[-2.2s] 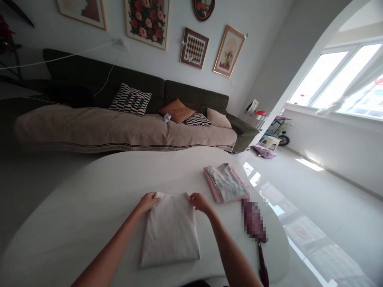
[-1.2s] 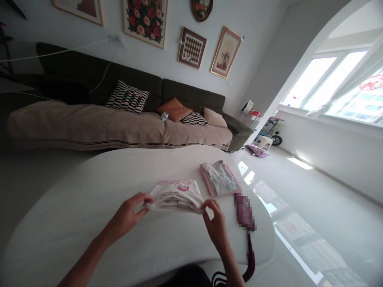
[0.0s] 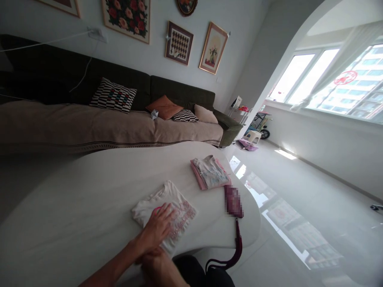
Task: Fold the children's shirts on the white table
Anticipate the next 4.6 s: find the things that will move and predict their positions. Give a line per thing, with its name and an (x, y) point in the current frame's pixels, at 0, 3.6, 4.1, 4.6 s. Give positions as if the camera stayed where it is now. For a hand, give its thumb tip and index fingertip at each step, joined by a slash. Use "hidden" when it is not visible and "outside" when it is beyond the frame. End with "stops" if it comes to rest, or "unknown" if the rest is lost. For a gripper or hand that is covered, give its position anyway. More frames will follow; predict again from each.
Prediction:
white T-shirt with pink rainbow print: (165, 214) (168, 157) (120, 211) (120, 211)
stack of folded pink and blue-print shirts: (210, 172) (154, 155) (106, 183) (106, 183)
left hand: (171, 226)/(175, 213) (107, 258)/(113, 250) (88, 269)/(88, 247) (88, 268)/(87, 246)
right hand: (142, 263)/(142, 254) (151, 153)/(153, 147) (153, 239)/(154, 219) unknown

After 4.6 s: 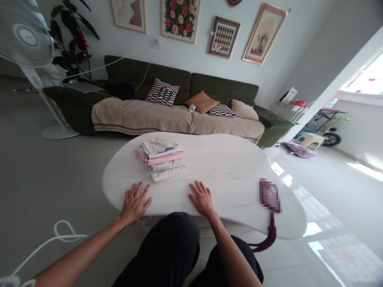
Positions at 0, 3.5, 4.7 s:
stack of folded pink and blue-print shirts: (160, 151) (160, 151) (152, 154)

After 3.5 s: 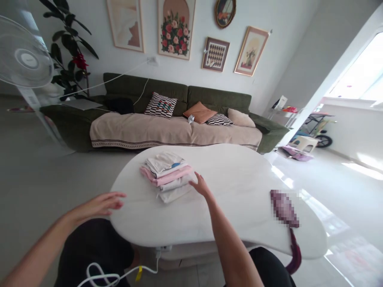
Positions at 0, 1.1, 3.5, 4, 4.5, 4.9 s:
white T-shirt with pink rainbow print: (177, 191) (177, 191) (225, 167) (220, 184) (210, 193) (207, 206)
stack of folded pink and blue-print shirts: (166, 168) (160, 172) (144, 173) stops
right hand: (191, 185)/(192, 177) (186, 201)/(183, 194) (243, 128)/(242, 135) (241, 151)/(240, 156) (236, 189)/(236, 189) (222, 219)/(216, 208)

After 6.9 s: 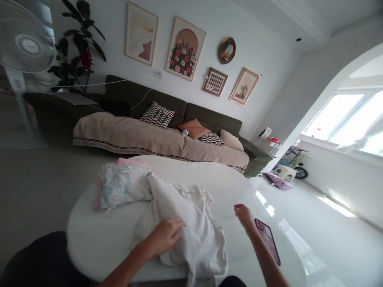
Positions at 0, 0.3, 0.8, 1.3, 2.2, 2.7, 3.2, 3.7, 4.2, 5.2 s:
white T-shirt with pink rainbow print: (183, 225) (186, 223) (197, 224) (201, 225) (223, 205) (251, 192) (233, 230) (218, 166) (201, 214) (199, 205)
left hand: (183, 238)/(191, 232) (154, 228)/(159, 219) (177, 256)/(187, 249) (153, 208)/(158, 206) (174, 179)/(172, 180) (183, 126)/(183, 123) (180, 138)/(183, 137) (178, 155)/(184, 154) (168, 222)/(169, 227) (183, 201)/(183, 190)

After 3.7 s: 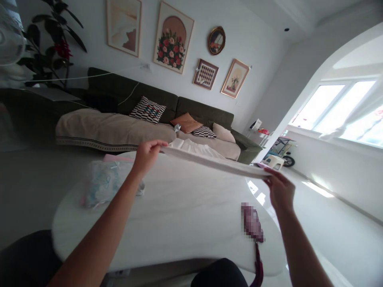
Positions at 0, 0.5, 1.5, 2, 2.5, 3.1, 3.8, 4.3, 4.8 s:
white T-shirt with pink rainbow print: (202, 156) (189, 204) (190, 196) (188, 194) (187, 198) (185, 197) (185, 210) (187, 210) (196, 210)
left hand: (161, 148)/(168, 147) (157, 213)/(158, 218) (173, 194)/(173, 183) (174, 194)/(173, 183) unknown
right hand: (268, 176)/(266, 170) (230, 229)/(230, 232) (219, 184)/(221, 186) (222, 179)/(223, 180) (202, 173)/(203, 170) (180, 181)/(183, 175) (128, 252)/(139, 231) (166, 235)/(160, 220) (190, 244)/(181, 231)

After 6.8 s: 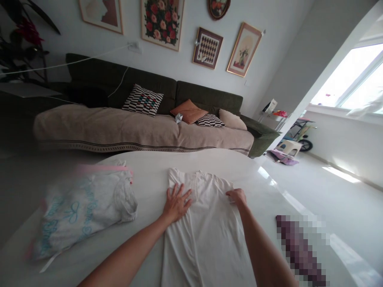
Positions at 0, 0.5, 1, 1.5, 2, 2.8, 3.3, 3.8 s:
white T-shirt with pink rainbow print: (203, 226) (205, 227) (193, 233) (197, 246) (195, 243) (196, 256) (192, 268) outside
left hand: (192, 201)/(192, 191) (192, 201)/(192, 191) (190, 201)/(189, 192) (192, 201)/(190, 193) (192, 201)/(190, 193) (195, 250)/(191, 223) outside outside
right hand: (229, 188)/(232, 189) (227, 180)/(228, 181) (189, 191)/(190, 184) (250, 278)/(247, 274) unknown

